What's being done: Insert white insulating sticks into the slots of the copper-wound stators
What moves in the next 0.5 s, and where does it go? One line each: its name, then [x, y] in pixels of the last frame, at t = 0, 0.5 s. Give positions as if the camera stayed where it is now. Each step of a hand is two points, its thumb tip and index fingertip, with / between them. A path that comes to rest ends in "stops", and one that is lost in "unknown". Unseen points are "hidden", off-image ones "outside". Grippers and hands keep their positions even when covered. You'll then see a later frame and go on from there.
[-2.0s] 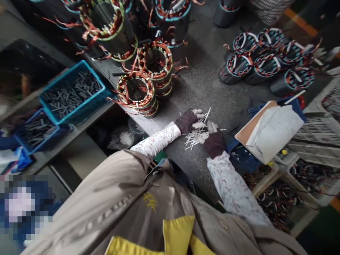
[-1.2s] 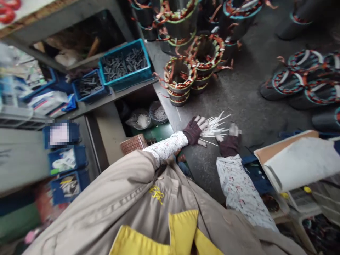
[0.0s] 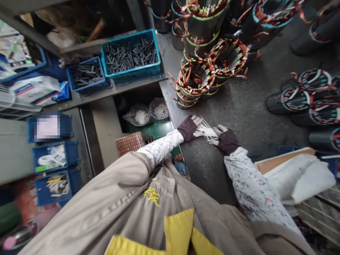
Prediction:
left hand: [201, 133]/[200, 120] [202, 141]/[211, 126]

